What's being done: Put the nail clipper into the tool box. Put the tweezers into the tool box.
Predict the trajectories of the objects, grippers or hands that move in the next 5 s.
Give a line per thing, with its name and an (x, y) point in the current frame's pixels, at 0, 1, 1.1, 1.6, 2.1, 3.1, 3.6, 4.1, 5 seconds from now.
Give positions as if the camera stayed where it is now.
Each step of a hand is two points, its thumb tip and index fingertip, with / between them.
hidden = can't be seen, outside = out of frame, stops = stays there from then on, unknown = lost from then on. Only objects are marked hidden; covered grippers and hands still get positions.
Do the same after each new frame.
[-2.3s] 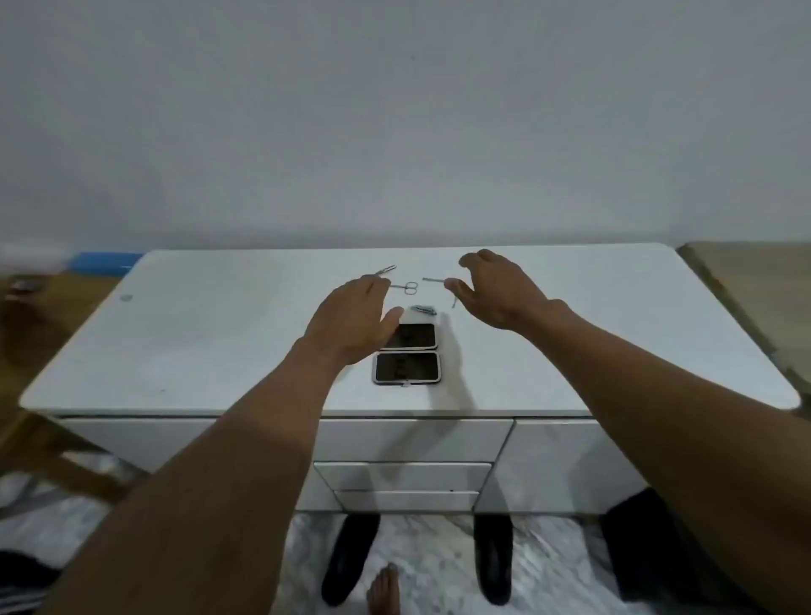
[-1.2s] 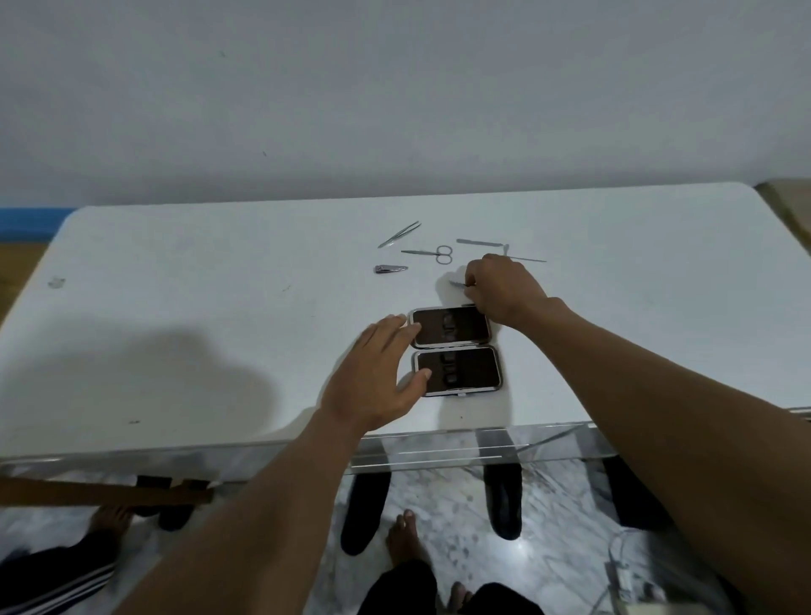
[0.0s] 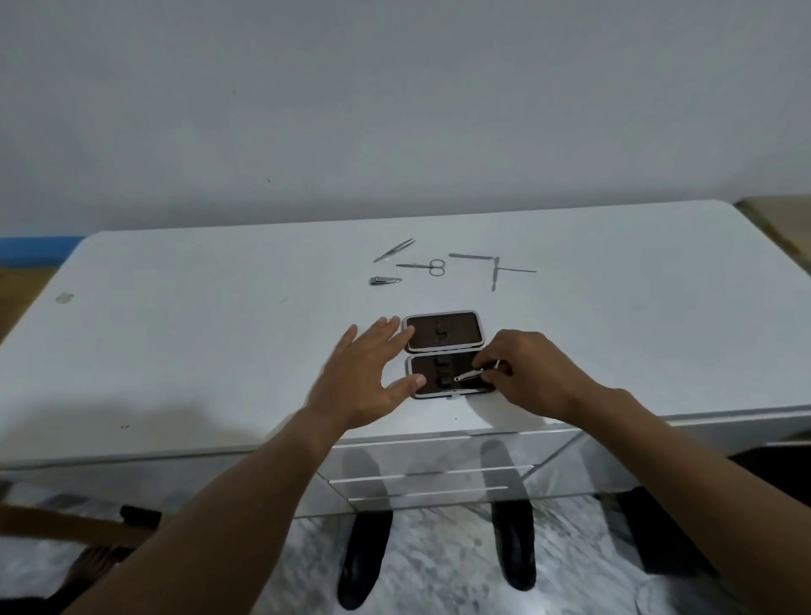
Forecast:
large silver nail clipper: (474, 374) (446, 381) stops
small slanted nail clipper: (385, 280) (385, 280) (385, 280) (385, 280) (385, 280) (431, 297) (461, 320) (472, 338) (447, 359)
right hand: (483, 369)/(472, 365) (465, 372)/(448, 369) (463, 372)/(445, 369) (473, 347)/(460, 344) (413, 284)/(411, 284) (426, 283)/(428, 286) (471, 313)/(477, 326) (487, 338)/(487, 342) (458, 354)/(458, 357)

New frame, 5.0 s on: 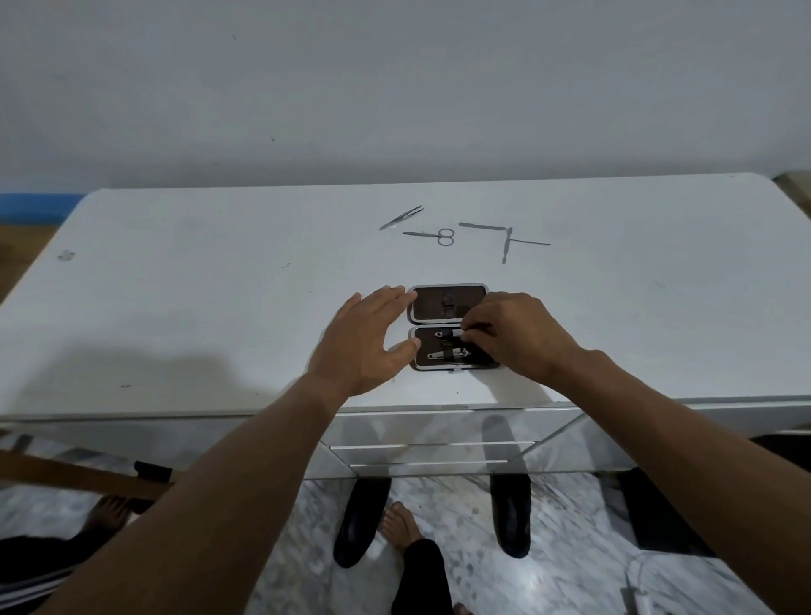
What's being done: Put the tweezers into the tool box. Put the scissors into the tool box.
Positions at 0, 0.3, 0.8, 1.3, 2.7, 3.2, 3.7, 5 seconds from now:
small silver scissors: (433, 236) (433, 236) (433, 236) (433, 236) (466, 279) (507, 352) (483, 343) (457, 344)
right hand: (464, 328)/(464, 332) (465, 331)/(459, 332) (469, 329)/(461, 325) (474, 279)/(465, 278) (487, 284)/(493, 290) (526, 346)/(531, 348) (502, 335)/(507, 331) (477, 333)/(477, 341)

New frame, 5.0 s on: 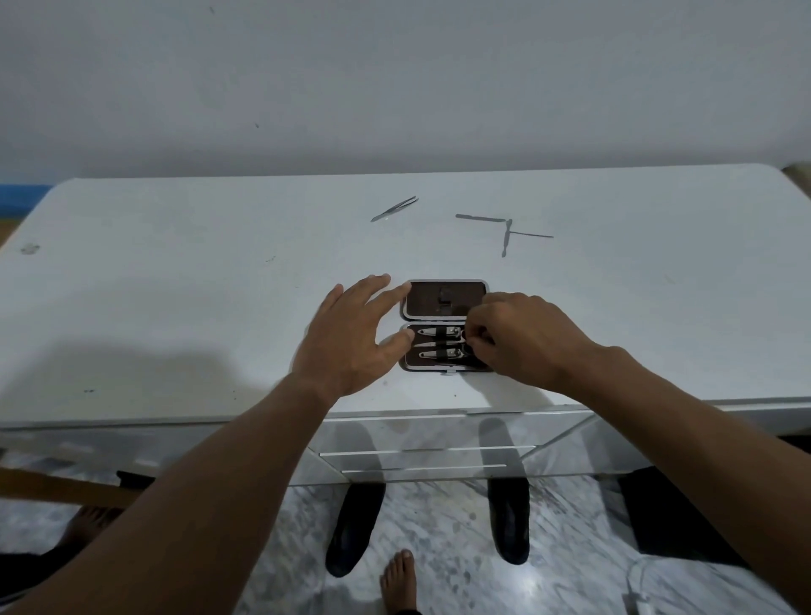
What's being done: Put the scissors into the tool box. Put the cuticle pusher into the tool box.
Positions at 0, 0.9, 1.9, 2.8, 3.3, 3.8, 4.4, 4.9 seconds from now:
silver tweezers: (395, 208) (395, 208) (392, 211) (481, 295) (457, 296) (445, 297) stops
right hand: (476, 330)/(475, 339) (435, 253)/(434, 240) (415, 202)/(407, 203) (521, 286)/(501, 285) (491, 284)/(472, 287) (475, 287)/(461, 292) (464, 290)/(453, 295) (482, 265)/(479, 273)

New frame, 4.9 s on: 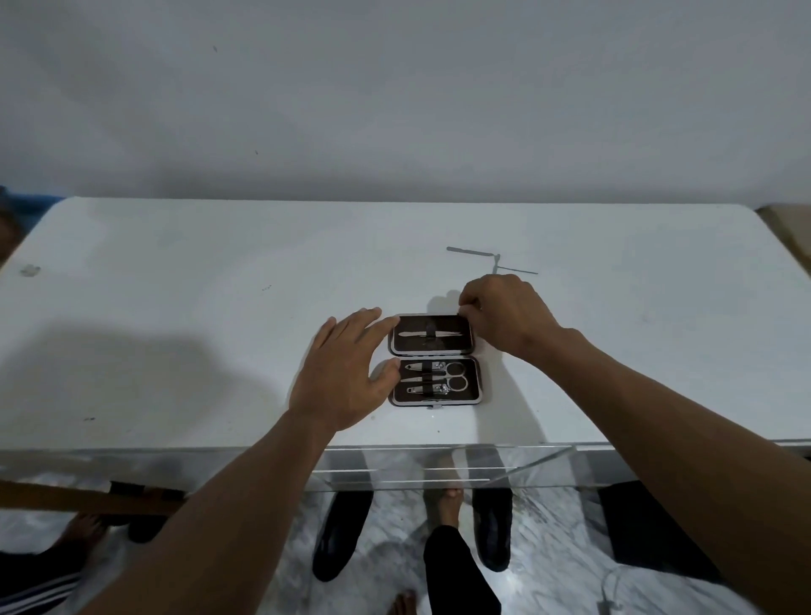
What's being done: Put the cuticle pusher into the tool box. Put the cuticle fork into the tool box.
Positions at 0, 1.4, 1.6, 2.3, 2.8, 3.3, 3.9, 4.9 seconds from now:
flat metal cuticle knife: (470, 251) (460, 250) (457, 251) (451, 329) (454, 344) (452, 343) (433, 343) (426, 343)
right hand: (468, 305)/(465, 311) (473, 253)/(478, 239) (467, 257)/(477, 246) (465, 327)/(462, 325) (468, 341)/(465, 340) (481, 335)/(462, 338) (463, 334)/(444, 339) (471, 320)/(459, 327)

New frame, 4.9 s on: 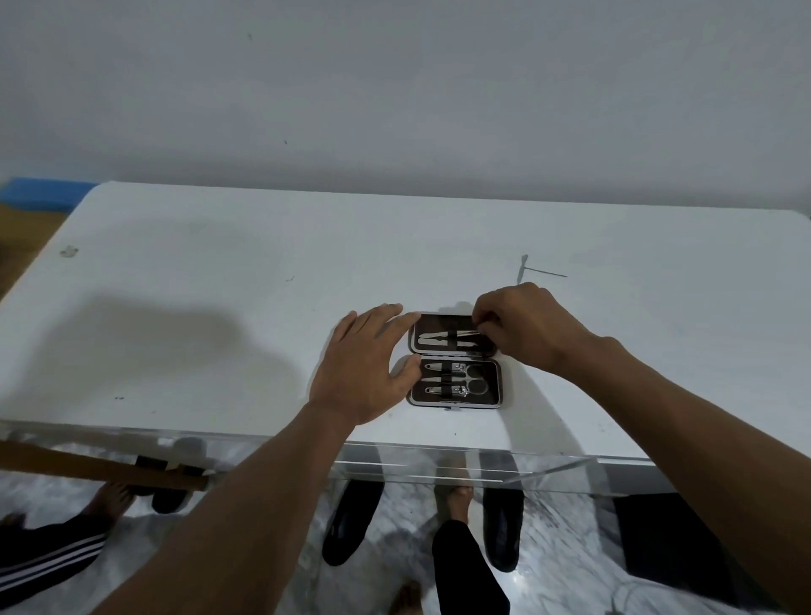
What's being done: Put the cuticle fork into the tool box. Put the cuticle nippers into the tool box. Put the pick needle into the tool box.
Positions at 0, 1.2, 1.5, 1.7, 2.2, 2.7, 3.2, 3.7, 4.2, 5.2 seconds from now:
double-ended metal cuticle pusher: (522, 271) (499, 285) (502, 285) (503, 282) (502, 281) (503, 280) (511, 288) (511, 287) (516, 284) (479, 324)
right hand: (494, 322)/(481, 329) (504, 280)/(506, 281) (521, 278)/(502, 276) (523, 280)/(505, 280) (508, 287)/(502, 272) (514, 278)/(473, 262) (519, 277)/(493, 265) (520, 279)/(499, 270) (509, 269)/(495, 269) (486, 318)/(494, 317)

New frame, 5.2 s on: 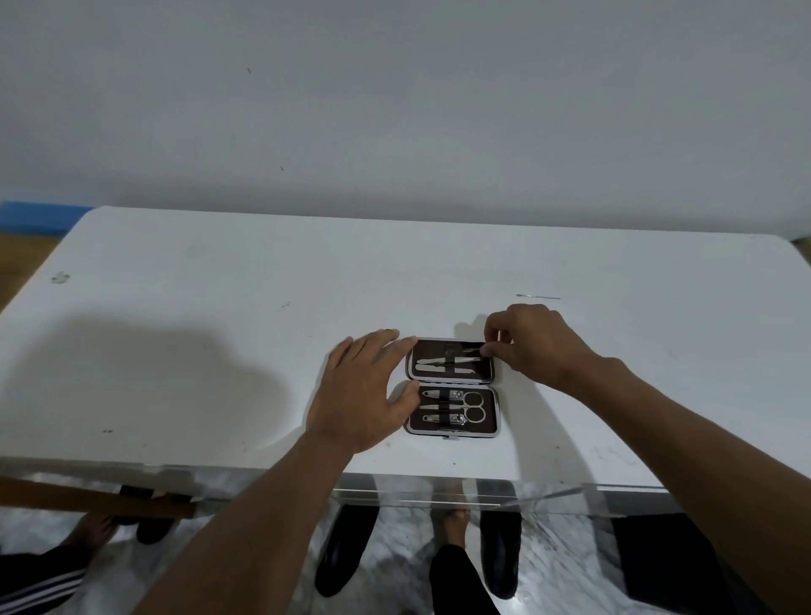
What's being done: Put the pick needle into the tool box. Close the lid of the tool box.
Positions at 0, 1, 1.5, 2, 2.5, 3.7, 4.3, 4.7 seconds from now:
double-ended metal cuticle pusher: (476, 350) (471, 351) (445, 348) stops
thin metal pick needle: (539, 297) (539, 297) (539, 297) (539, 297) (539, 297) (527, 302) (493, 341) (478, 353)
right hand: (483, 344)/(491, 343) (500, 345)/(473, 348) (476, 339)/(467, 346) (469, 341)/(461, 344) (538, 309)/(533, 304) (523, 314)/(514, 313) (509, 336)/(493, 338) (508, 348)/(494, 350)

